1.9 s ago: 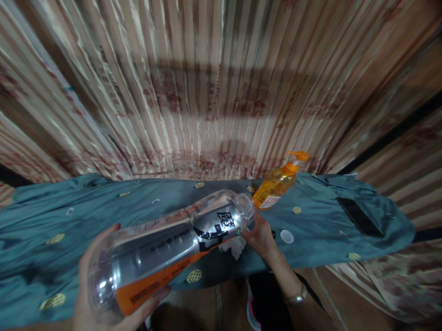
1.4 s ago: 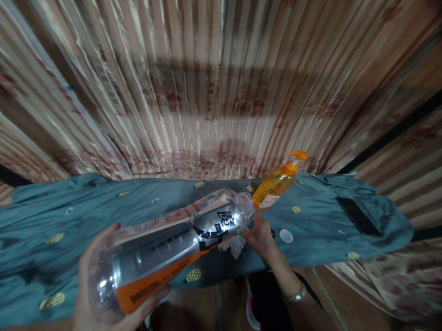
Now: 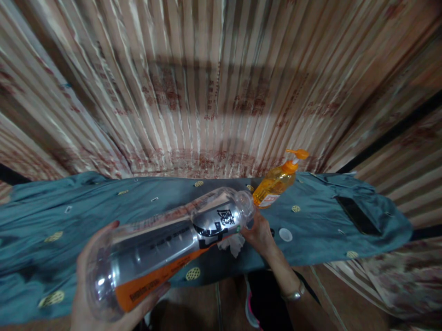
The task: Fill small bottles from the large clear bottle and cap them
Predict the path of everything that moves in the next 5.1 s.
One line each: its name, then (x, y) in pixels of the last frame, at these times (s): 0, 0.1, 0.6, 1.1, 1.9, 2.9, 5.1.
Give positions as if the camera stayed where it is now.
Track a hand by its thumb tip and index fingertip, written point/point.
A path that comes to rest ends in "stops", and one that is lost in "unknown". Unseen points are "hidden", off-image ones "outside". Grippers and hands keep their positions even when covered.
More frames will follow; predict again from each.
left hand: (166, 274)/(113, 222) (166, 274)/(112, 222) (166, 273)/(114, 221) (165, 275)/(113, 223) (165, 275)/(112, 221) (167, 276)/(113, 219) (158, 284)/(105, 231)

